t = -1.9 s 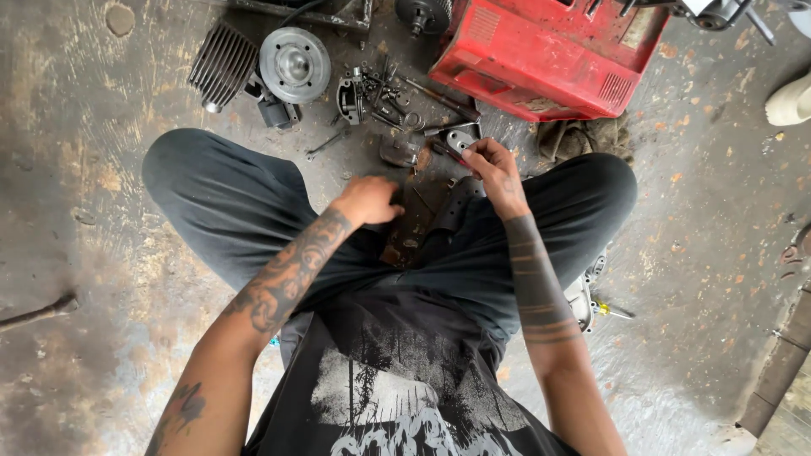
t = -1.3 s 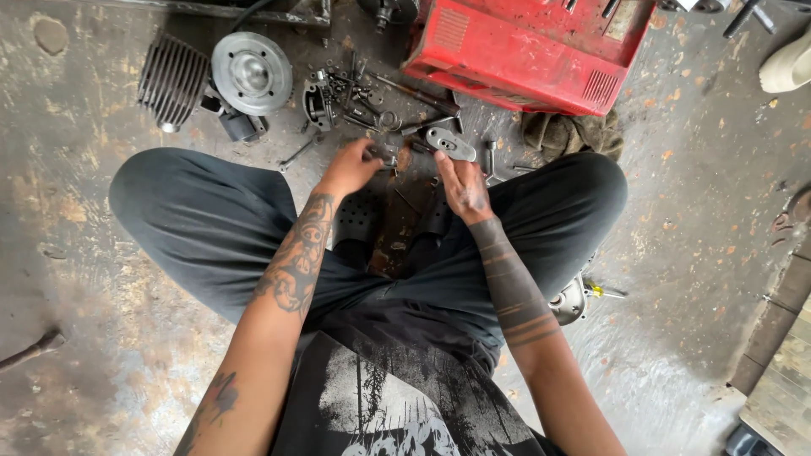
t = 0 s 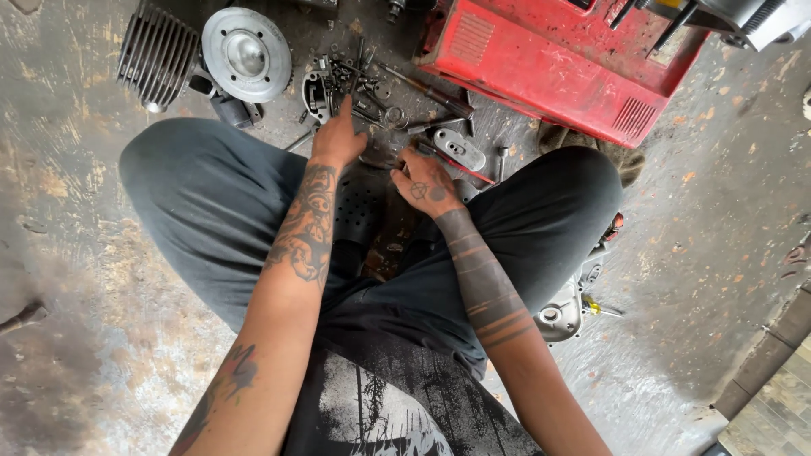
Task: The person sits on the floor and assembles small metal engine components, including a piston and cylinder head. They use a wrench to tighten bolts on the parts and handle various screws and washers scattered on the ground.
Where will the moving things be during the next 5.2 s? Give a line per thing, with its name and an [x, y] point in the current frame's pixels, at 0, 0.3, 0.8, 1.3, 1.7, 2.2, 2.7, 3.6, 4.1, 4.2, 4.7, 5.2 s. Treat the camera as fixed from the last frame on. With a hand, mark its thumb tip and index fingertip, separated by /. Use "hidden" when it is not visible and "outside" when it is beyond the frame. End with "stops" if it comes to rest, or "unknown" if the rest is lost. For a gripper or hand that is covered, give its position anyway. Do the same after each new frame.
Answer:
small metal gear selector housing: [317, 95] [317, 95] [317, 95] [317, 95] [317, 95] [317, 95] [317, 95] [317, 95] [317, 95] [317, 95] [306, 61] [323, 63]
left hand: [363, 136]/[346, 100] [375, 118]/[357, 78] [373, 118]/[357, 80] [363, 126]/[353, 95] [366, 129]/[356, 106] [350, 139]/[349, 130] [325, 146]/[321, 135] [383, 147]/[377, 125] [378, 149]/[371, 141] [396, 155]/[391, 146] [350, 84]/[320, 71] [362, 84]/[331, 69]
right hand: [395, 174]/[400, 166] [397, 174]/[402, 169] [400, 178]/[405, 171] [400, 170]/[403, 163] [400, 170]/[405, 158] [399, 164]/[406, 150] [424, 167]/[424, 158] [434, 161]/[434, 152] [458, 159]/[458, 149] [456, 157]/[458, 149] [449, 175]/[451, 165] [438, 159]/[443, 151]

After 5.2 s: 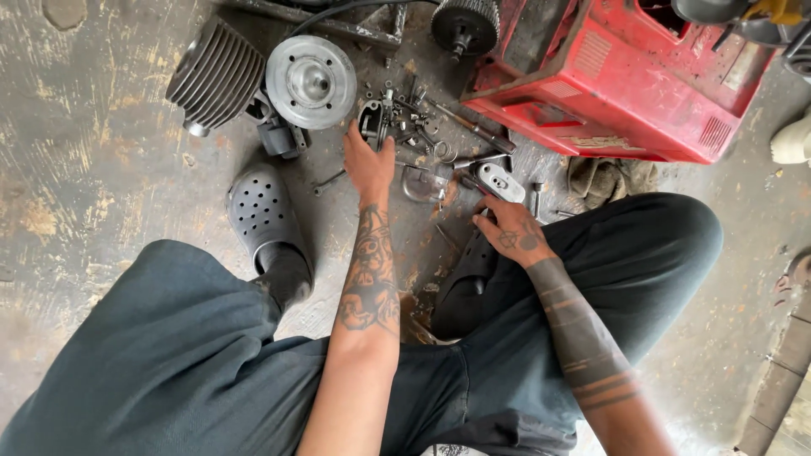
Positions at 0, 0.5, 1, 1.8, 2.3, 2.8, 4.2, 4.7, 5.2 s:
small metal gear selector housing: [374, 123] [366, 151] [369, 184] [378, 177] [381, 177] [383, 178] [375, 208] stops
short dark bolt with washer: hidden hidden hidden hidden hidden hidden [423, 123] [431, 146] [681, 295]
left hand: [387, 137]/[354, 121] [375, 165]/[354, 151] [387, 201]/[355, 184] [400, 184]/[361, 175] [399, 175]/[364, 167] [395, 177]/[364, 173] [388, 169]/[373, 152] [441, 169]/[424, 140] [666, 317]/[670, 292]
right hand: [478, 216]/[478, 207] [475, 219]/[479, 208] [472, 226]/[478, 217] [445, 233]/[443, 212] [433, 233]/[434, 212] [434, 222]/[437, 205] [426, 131]/[426, 125] [435, 156]/[429, 143] [702, 291]/[680, 274]

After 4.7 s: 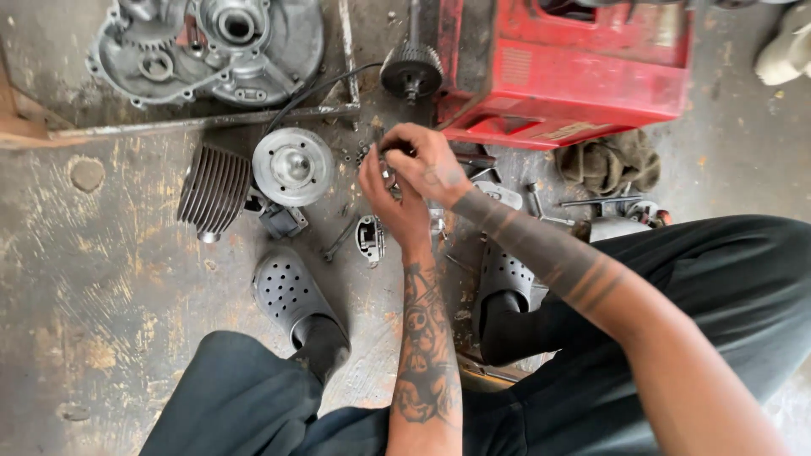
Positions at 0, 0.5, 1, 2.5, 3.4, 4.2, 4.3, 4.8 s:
short dark bolt with washer: [384, 149] [613, 191] [807, 338] outside outside outside outside outside
left hand: [401, 168]/[376, 146] [603, 218]/[596, 191] [775, 351]/[725, 308] outside outside outside outside outside
right hand: [391, 157]/[381, 147] [639, 180]/[605, 172] [786, 369]/[809, 357] outside outside outside outside outside

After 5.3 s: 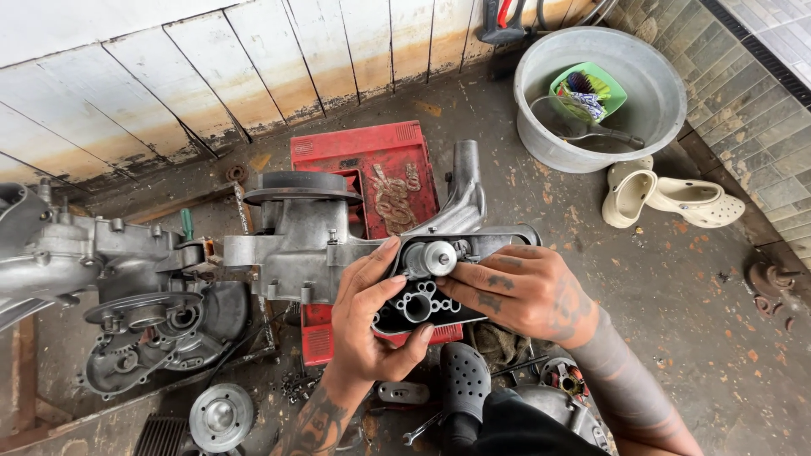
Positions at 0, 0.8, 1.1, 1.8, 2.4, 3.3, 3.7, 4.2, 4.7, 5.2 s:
left hand: [429, 322]/[403, 282] [436, 320]/[409, 275] [436, 321]/[411, 276] [439, 320]/[411, 275] [430, 317]/[406, 273] [439, 319]/[411, 273] [436, 317]/[411, 273] [436, 316]/[409, 271] [420, 306]/[392, 258] [400, 307]/[350, 246]
right hand: [467, 291]/[444, 281] [468, 284]/[450, 291] [471, 287]/[451, 293] [470, 270]/[459, 274] [474, 281]/[455, 265] [458, 271]/[452, 275] [459, 276]/[453, 278] [455, 273]/[455, 270] [454, 307]/[450, 273] [448, 306]/[440, 283]

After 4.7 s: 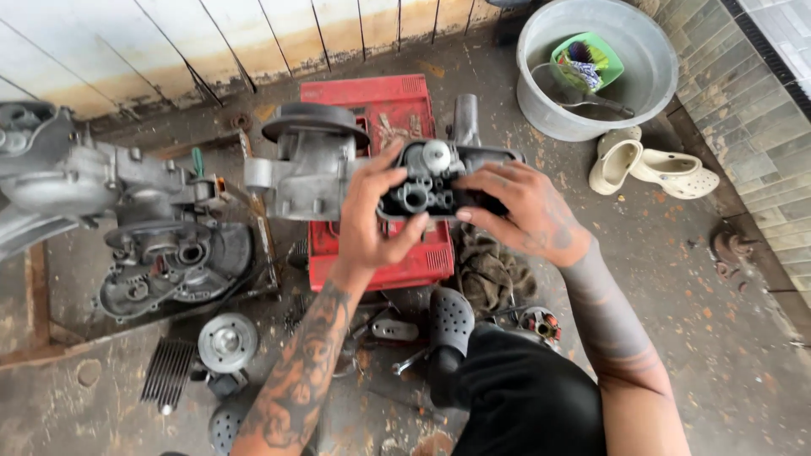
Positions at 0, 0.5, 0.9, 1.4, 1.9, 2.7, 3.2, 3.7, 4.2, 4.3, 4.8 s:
thin black-handled screwdriver: [408, 408] [408, 408] [408, 408] [408, 408] [408, 408] [408, 408] [393, 381] [380, 377] [344, 371] [346, 370] [347, 397]
left hand: [429, 214]/[408, 172] [410, 220]/[374, 157] [273, 351]/[258, 292] [266, 342]/[252, 308] [271, 325]/[256, 296] [279, 320]/[271, 293] [223, 387]/[215, 361] [248, 388]/[240, 362] [252, 388]/[243, 363] [252, 389]/[243, 364] [249, 403]/[243, 375]
right hand: [458, 213]/[456, 187] [451, 220]/[446, 198] [329, 337]/[310, 334] [352, 322]/[355, 315] [393, 348]/[389, 344] [397, 367]/[396, 365] [384, 379]/[393, 369] [378, 377]/[378, 377] [344, 370]/[340, 369] [349, 371]/[337, 366] [373, 313]/[365, 305]

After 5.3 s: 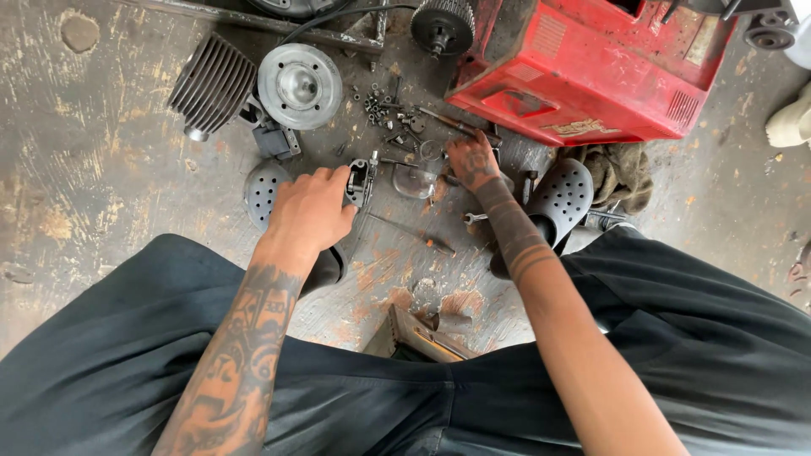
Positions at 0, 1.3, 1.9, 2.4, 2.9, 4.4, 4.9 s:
left hand: [349, 211]/[343, 172] [700, 228]/[732, 186] outside outside outside outside outside
right hand: [455, 156]/[453, 149] [773, 112]/[705, 127] unknown

